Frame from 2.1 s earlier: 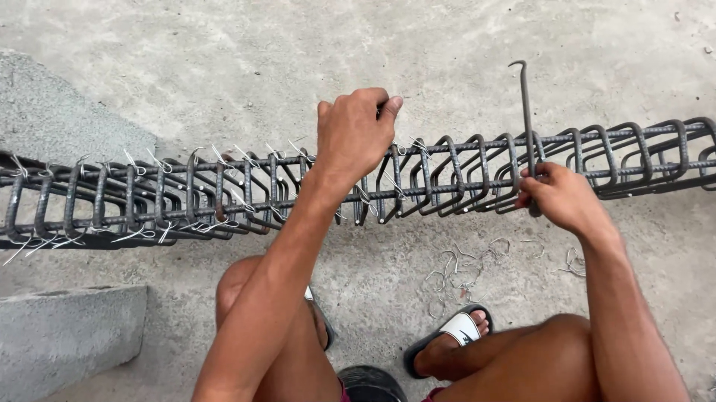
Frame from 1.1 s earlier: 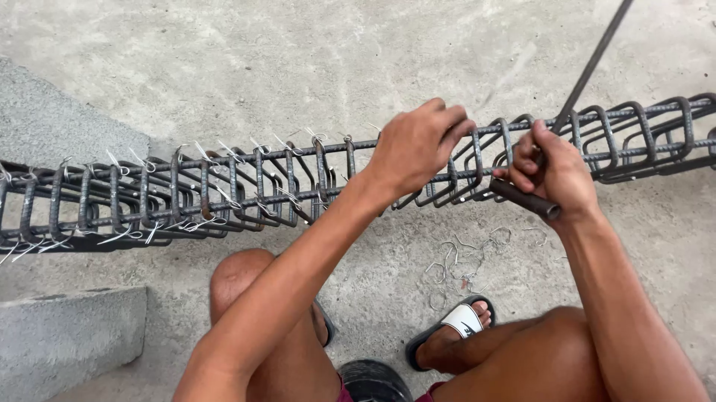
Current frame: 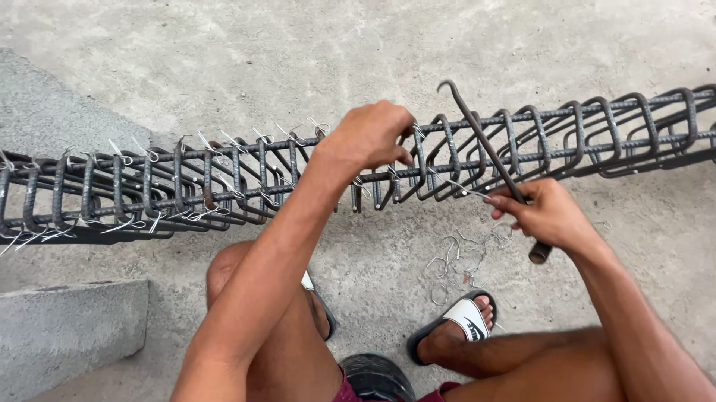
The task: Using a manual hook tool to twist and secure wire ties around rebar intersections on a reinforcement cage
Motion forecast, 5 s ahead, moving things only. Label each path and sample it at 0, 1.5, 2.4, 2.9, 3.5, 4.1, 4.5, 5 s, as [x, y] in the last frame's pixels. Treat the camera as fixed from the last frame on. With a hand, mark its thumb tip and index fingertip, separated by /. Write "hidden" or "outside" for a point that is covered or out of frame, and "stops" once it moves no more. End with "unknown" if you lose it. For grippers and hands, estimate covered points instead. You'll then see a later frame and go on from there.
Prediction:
metal rebar tying hook: [494, 162] [447, 159] [443, 157] [444, 153] [440, 148] [446, 143] [465, 134] [506, 186]
silver tie wire: [456, 185] [429, 183] [426, 189] [425, 191] [429, 184] [435, 176] [443, 173] hidden
left hand: [410, 163]/[396, 149] [394, 144]/[400, 148] [395, 151]/[398, 151] [398, 166]/[404, 173] [410, 178]/[407, 180] [416, 170]/[409, 164] [435, 169]/[414, 165] [414, 157]/[416, 156]
right hand: [493, 204]/[492, 208] [436, 190]/[435, 188] [437, 191]/[435, 191] [440, 195]/[435, 191] [438, 194]/[434, 194] [450, 175]/[446, 187] [467, 164]/[457, 175] [518, 206]/[506, 230]

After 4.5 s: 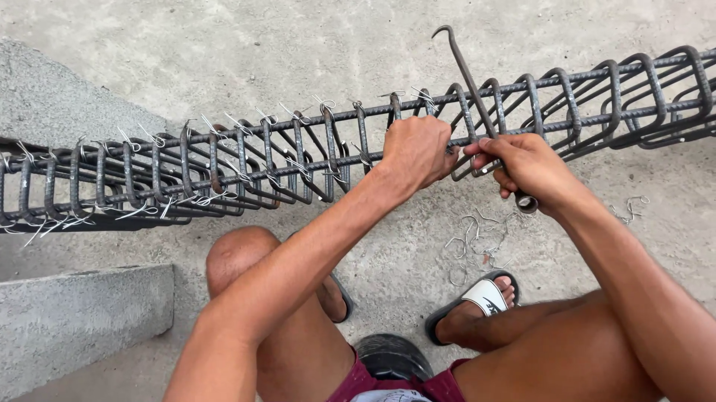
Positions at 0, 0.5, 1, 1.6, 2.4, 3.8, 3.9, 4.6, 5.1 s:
metal rebar tying hook: [481, 109] [528, 164] [519, 239] [523, 231] [542, 233] [484, 239] [482, 236] [455, 231] [447, 228]
silver tie wire: [459, 154] hidden hidden hidden [430, 171] [440, 161] stops
left hand: [450, 150]/[428, 147] [428, 139]/[430, 137] [439, 157]/[424, 141] [448, 155]/[429, 141] [450, 155]/[438, 140] [436, 134]/[434, 130] [436, 135]/[434, 131] [428, 138]/[426, 135] [435, 136]/[422, 133]
right hand: [484, 142]/[474, 154] [541, 185]/[529, 212] [543, 262]/[564, 266] [532, 241]/[563, 254] [546, 243]/[583, 258] [492, 271]/[507, 281] [488, 269]/[504, 282] [452, 261]/[450, 282] [445, 248]/[443, 266]

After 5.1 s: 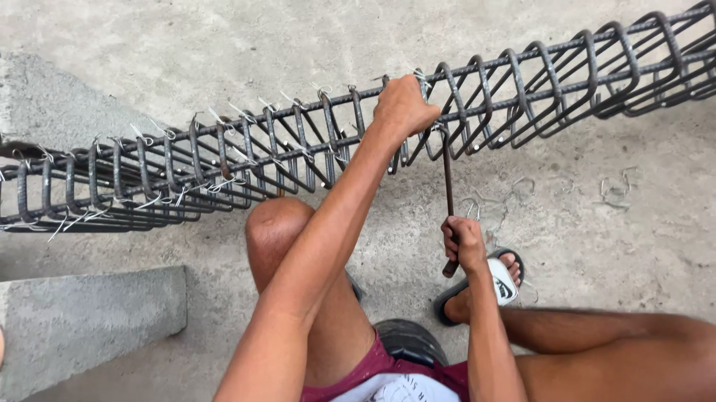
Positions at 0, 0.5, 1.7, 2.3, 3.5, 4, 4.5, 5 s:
metal rebar tying hook: [450, 199] [447, 195] [451, 188] [492, 113] [462, 86] [429, 127] [424, 124] [424, 120]
silver tie wire: [437, 126] [433, 122] [424, 121] [429, 105] stops
left hand: [430, 108]/[416, 109] [427, 110]/[419, 129] [418, 113]/[414, 127] [408, 92]/[410, 84] [447, 176]/[425, 152] [435, 208]/[425, 189] [438, 217]/[439, 218] [438, 203]/[441, 210]
right hand: [450, 217]/[449, 236] [450, 213]/[448, 233] [454, 209]/[456, 228] [498, 132]/[484, 126] [472, 102]/[465, 81] [438, 145]/[426, 113] [431, 138]/[423, 112] [430, 139]/[423, 112]

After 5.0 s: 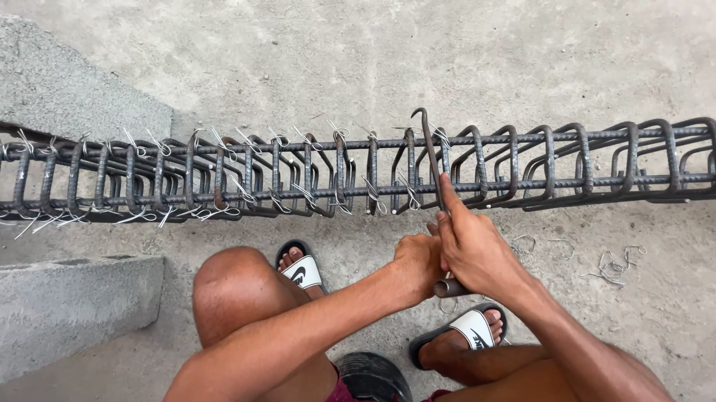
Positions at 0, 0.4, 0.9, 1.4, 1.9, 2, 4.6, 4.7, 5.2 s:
metal rebar tying hook: [439, 192] [436, 195] [447, 197] [499, 185] [498, 185] [502, 184] hidden hidden hidden
left hand: [432, 254]/[434, 262] [435, 257]/[434, 266] [427, 258]/[428, 227] [428, 227]/[427, 206] [440, 224]/[428, 191] [433, 221]/[425, 203] [448, 265]/[451, 262] [448, 266]/[451, 264] [458, 269]/[453, 268]
right hand: [440, 217]/[439, 179] [440, 218]/[437, 178] [451, 221]/[448, 187] [499, 203]/[500, 165] [499, 206]/[498, 169] [501, 203]/[504, 167] unknown

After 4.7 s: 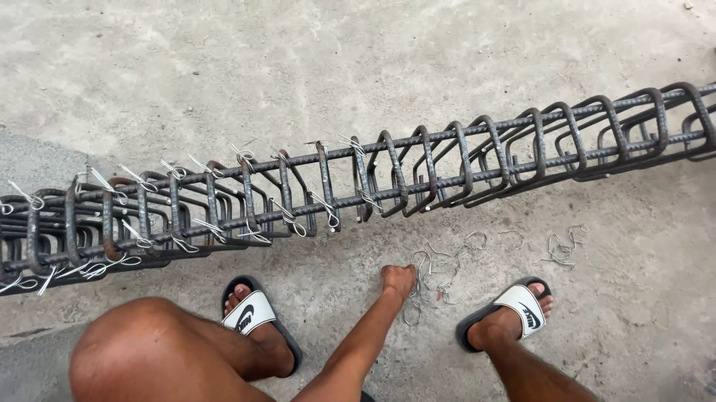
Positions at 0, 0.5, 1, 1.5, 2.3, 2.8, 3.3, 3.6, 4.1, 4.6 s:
metal rebar tying hook: hidden hidden hidden [504, 164] [463, 115] [457, 116] [456, 134] stops
silver tie wire: [422, 264] [424, 264] [470, 260] [392, 189] [390, 178] [387, 169] [422, 174] [435, 177] [448, 174] [456, 196]
left hand: [403, 275]/[407, 273] [412, 277]/[408, 276] [464, 275]/[462, 284] [379, 201]/[359, 199] [365, 179]/[350, 182] [359, 170]/[346, 175] [384, 158]/[377, 162] [395, 174]/[389, 179] [411, 191]/[420, 208] [420, 213]/[424, 245]

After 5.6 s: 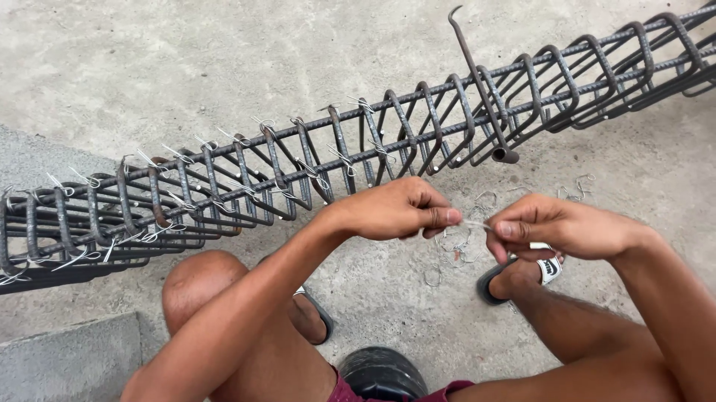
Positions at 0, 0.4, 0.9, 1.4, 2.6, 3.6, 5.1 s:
silver tie wire: [474, 223] [478, 219] [470, 221] [442, 210] [438, 207] [443, 215] [449, 200]
left hand: [461, 218]/[423, 240] [464, 214]/[425, 248] [456, 217]/[416, 241] [441, 205]/[429, 236] [433, 211]/[420, 231] [409, 215]/[421, 227] [408, 214]/[431, 209]
right hand: [499, 227]/[512, 266] [506, 220]/[540, 250] [486, 221]/[518, 245] [449, 213]/[451, 232] [450, 209]/[450, 212] [457, 225]/[457, 226] [463, 212]/[461, 203]

